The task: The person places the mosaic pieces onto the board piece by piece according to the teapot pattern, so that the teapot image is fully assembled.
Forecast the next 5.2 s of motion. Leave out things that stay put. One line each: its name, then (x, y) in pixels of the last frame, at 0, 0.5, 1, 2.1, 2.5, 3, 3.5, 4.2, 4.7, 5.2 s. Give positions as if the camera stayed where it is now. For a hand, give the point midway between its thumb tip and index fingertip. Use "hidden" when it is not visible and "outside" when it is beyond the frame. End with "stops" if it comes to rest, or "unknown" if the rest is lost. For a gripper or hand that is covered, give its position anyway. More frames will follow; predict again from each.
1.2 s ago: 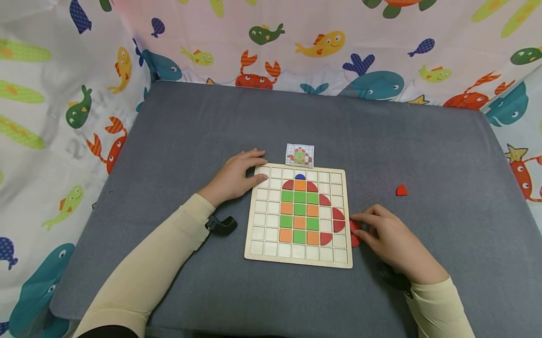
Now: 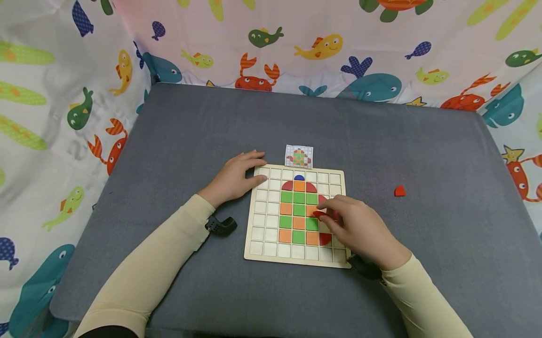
red quarter-circle mosaic piece: (318, 214) (287, 208) (272, 208) stops
red quarter-circle mosaic piece: (400, 192) (400, 192) (400, 192) (400, 192) (400, 192) (400, 192) (397, 188) (350, 178) (314, 181) (279, 200)
right hand: (320, 217) (291, 212) (276, 209) (303, 194) (349, 177) (389, 180) (392, 190) (350, 180) (314, 185) (281, 202)

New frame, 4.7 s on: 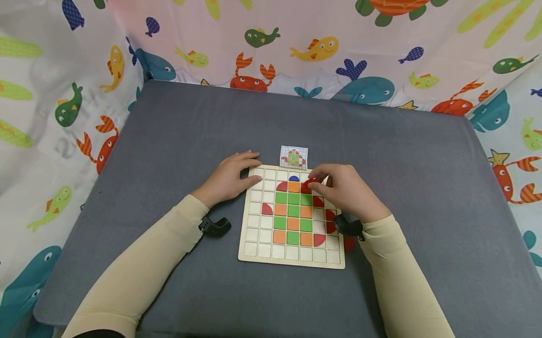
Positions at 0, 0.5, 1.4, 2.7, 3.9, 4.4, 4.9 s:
red quarter-circle mosaic piece: (310, 182) (275, 201) (254, 210) stops
red quarter-circle mosaic piece: (349, 244) hidden hidden (348, 245) (306, 223) (268, 219) (266, 219)
right hand: (309, 186) (276, 203) (256, 209) (345, 230) (308, 225) (271, 223) (271, 221)

